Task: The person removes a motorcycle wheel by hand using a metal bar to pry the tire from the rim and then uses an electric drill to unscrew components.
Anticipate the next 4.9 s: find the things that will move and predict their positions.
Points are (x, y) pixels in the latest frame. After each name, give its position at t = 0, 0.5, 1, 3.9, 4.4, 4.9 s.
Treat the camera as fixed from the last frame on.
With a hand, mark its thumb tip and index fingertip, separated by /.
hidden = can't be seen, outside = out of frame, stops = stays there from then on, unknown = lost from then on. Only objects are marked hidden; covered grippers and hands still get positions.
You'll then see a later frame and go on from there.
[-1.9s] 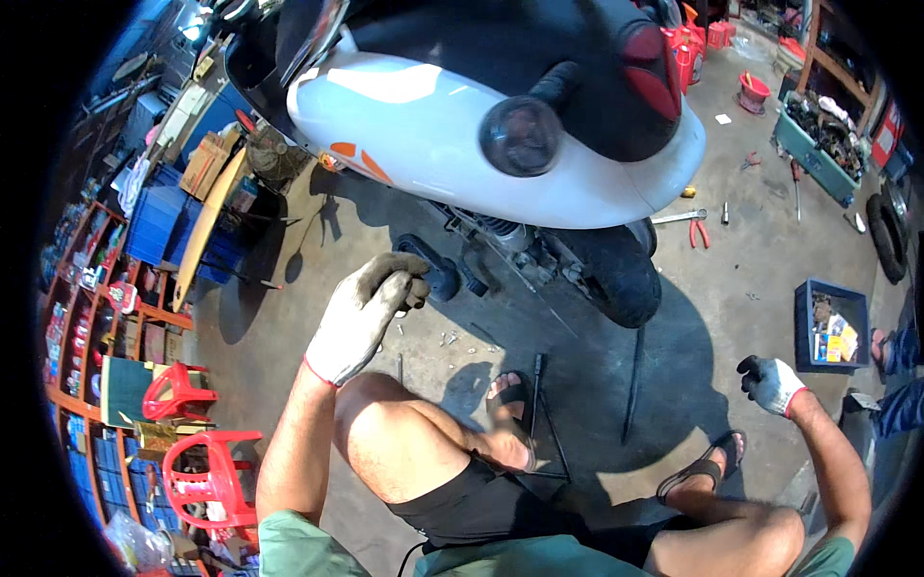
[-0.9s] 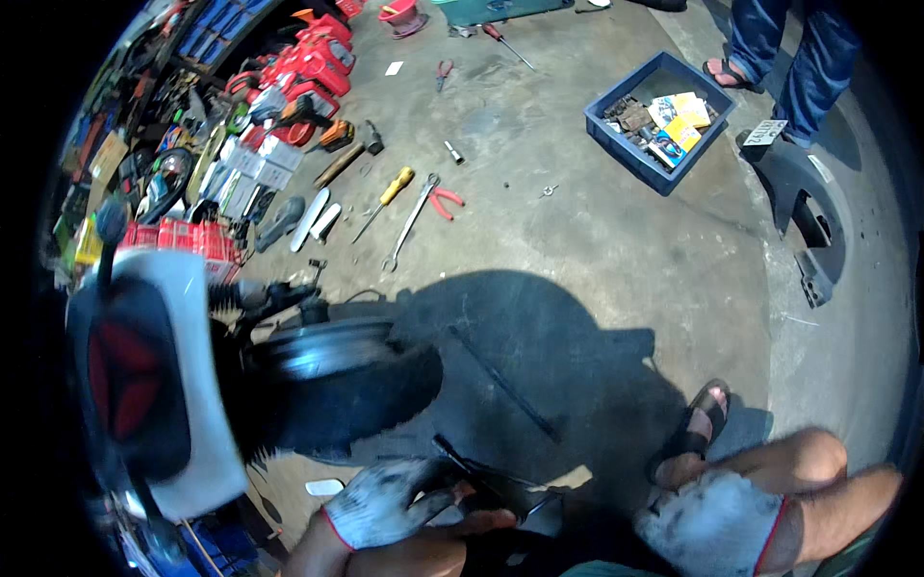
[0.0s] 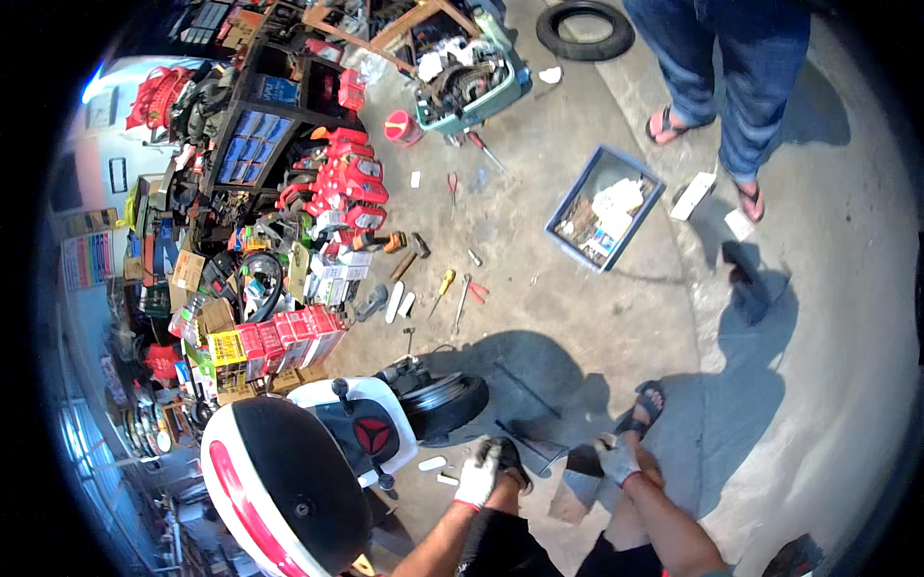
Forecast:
orange and black cordless impact wrench: (385, 242) (385, 242) (385, 242) (384, 245) (382, 247) (396, 215)
large black impact socket: hidden hidden hidden hidden (421, 125) (391, 186)
slim silver deep socket: hidden hidden hidden (357, 259) (354, 260) (347, 217)
left hand: (500, 452)/(500, 444) (517, 356)/(521, 360) (453, 297)/(464, 303) (360, 257)/(367, 254) (358, 253)/(369, 251) (363, 215)/(372, 214)
right hand: (601, 444)/(604, 437) (710, 449)/(709, 453) (667, 184)/(674, 192) unknown

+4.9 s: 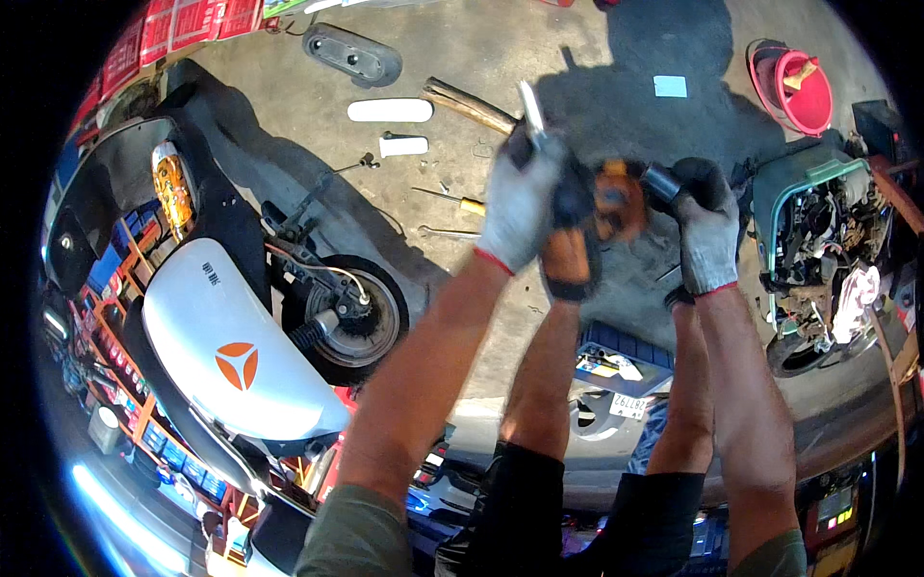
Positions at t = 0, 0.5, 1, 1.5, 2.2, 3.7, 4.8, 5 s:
orange and black cordless impact wrench: (577, 224) (624, 368) (603, 347) (654, 350) (606, 518) outside (320, 556) (304, 552)
large black impact socket: (661, 182) (643, 288) hidden hidden hidden hidden hidden (309, 495)
slim silver deep socket: (531, 108) (576, 261) (508, 190) (474, 158) (474, 158) hidden hidden hidden
left hand: (557, 138)/(567, 148) (596, 273)/(611, 270) (548, 243)/(570, 235) (500, 195)/(503, 207) (600, 432)/(628, 425) (413, 521)/(409, 517) (325, 502)/(324, 495) (316, 499)/(314, 492)
right hand: (678, 200)/(676, 173) (654, 307)/(634, 264) (637, 302)/(638, 282) (678, 320)/(660, 308) (667, 449)/(669, 414) (460, 559)/(449, 548) (355, 523)/(348, 518) (343, 518)/(331, 510)

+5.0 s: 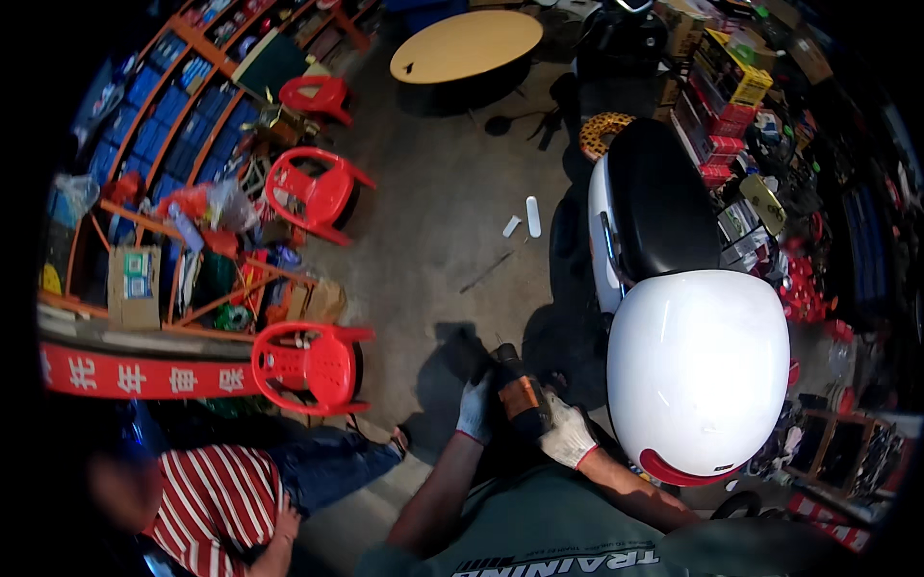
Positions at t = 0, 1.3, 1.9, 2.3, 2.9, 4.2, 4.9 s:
orange and black cordless impact wrench: (521, 398) (529, 282) (537, 285) (539, 293) (547, 310) (565, 306) (567, 304)
large black impact socket: (505, 353) hidden hidden hidden hidden (594, 307) (596, 305)
left hand: (492, 368)/(502, 359) (533, 286)/(533, 288) (542, 296)/(542, 294) (543, 302)/(543, 303) (550, 317)/(556, 318) (565, 321)/(570, 321) (566, 317)/(571, 321)
right hand: (536, 422)/(538, 396) (568, 281)/(558, 275) (570, 273)/(562, 267) (578, 291)/(568, 280) (579, 308)/(575, 300) (591, 307)/(594, 306) (591, 305)/(591, 306)

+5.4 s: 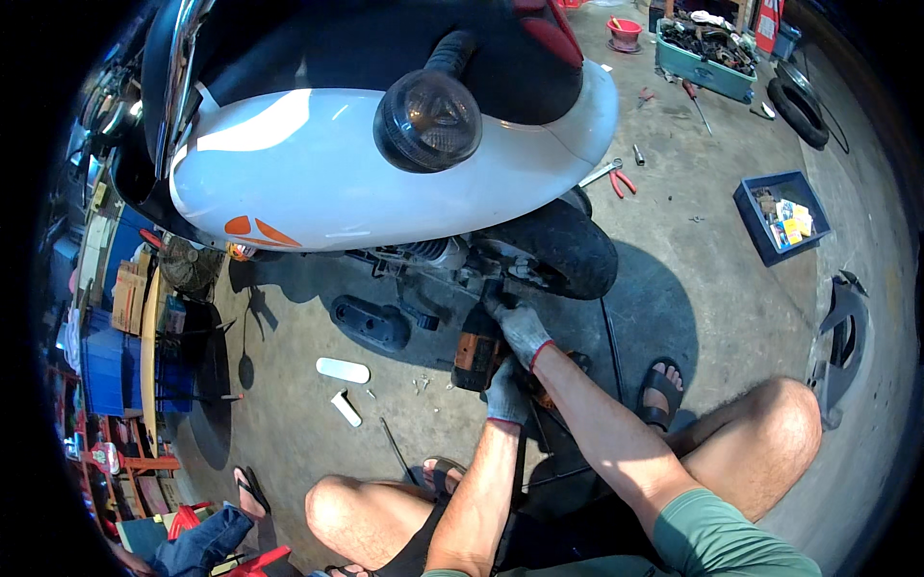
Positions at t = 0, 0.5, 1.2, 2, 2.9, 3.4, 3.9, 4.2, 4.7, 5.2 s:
orange and black cordless impact wrench: (481, 353) (480, 351) (474, 357) (476, 357) (414, 414) (345, 404) (361, 415) (362, 418) stops
large black impact socket: (492, 290) (494, 288) (489, 297) (490, 301) (400, 359) (319, 369) (328, 382) stops
left hand: (507, 356)/(521, 346) (514, 357)/(517, 347) (503, 362)/(518, 353) (511, 365)/(516, 356) (439, 406)/(435, 402) (356, 390)/(352, 389) (378, 406)/(373, 406) (394, 418)/(388, 423) (494, 295)/(470, 289) (492, 288)/(471, 284)
right hand: (485, 295)/(492, 304) (485, 293)/(492, 303) (479, 304)/(484, 303) (489, 300)/(488, 300) (495, 294)/(484, 291) (492, 404)/(501, 397) (508, 415)/(510, 409) (509, 408)/(513, 403) (493, 368)/(493, 366) (502, 349)/(502, 349)

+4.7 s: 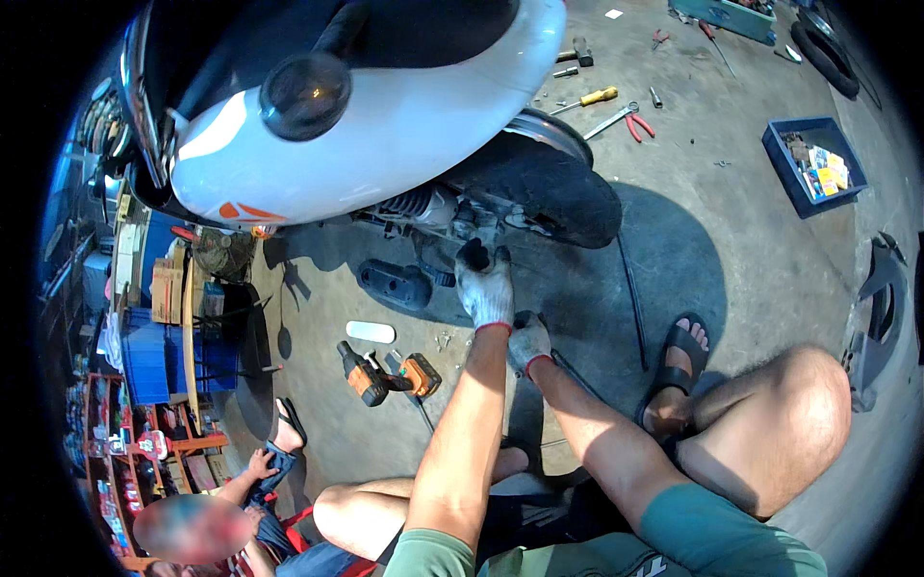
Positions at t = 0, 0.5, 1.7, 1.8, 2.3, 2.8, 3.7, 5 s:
right hand: (515, 322)/(516, 320) (523, 303)/(525, 302) (511, 257)/(512, 233) (516, 259)/(515, 235) (513, 264)/(513, 234) (511, 260)/(515, 229) (513, 264)/(519, 235) (514, 260)/(514, 240)

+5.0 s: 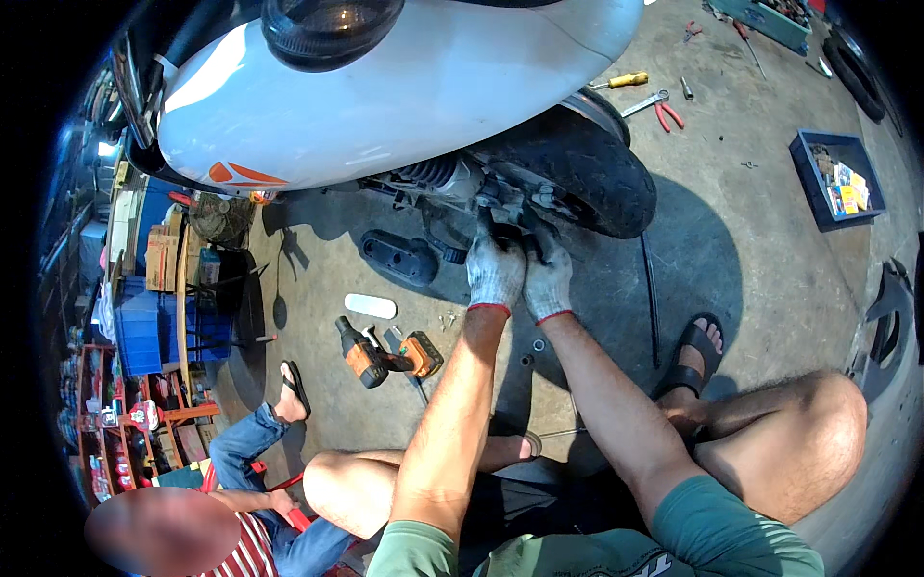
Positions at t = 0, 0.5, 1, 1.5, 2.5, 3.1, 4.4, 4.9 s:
left hand: (507, 241)/(490, 217) (509, 238)/(493, 220) (495, 213)/(501, 216) (493, 211)/(505, 211) (494, 216)/(503, 218) (501, 204)/(509, 207) (521, 349)/(512, 347) (541, 323)/(528, 320)
right hand: (527, 243)/(529, 222) (530, 241)/(530, 218) (528, 238)/(526, 215) (528, 240)/(526, 216) (526, 244)/(529, 219) (529, 238)/(531, 216) (594, 276)/(590, 274) (711, 136)/(705, 132)

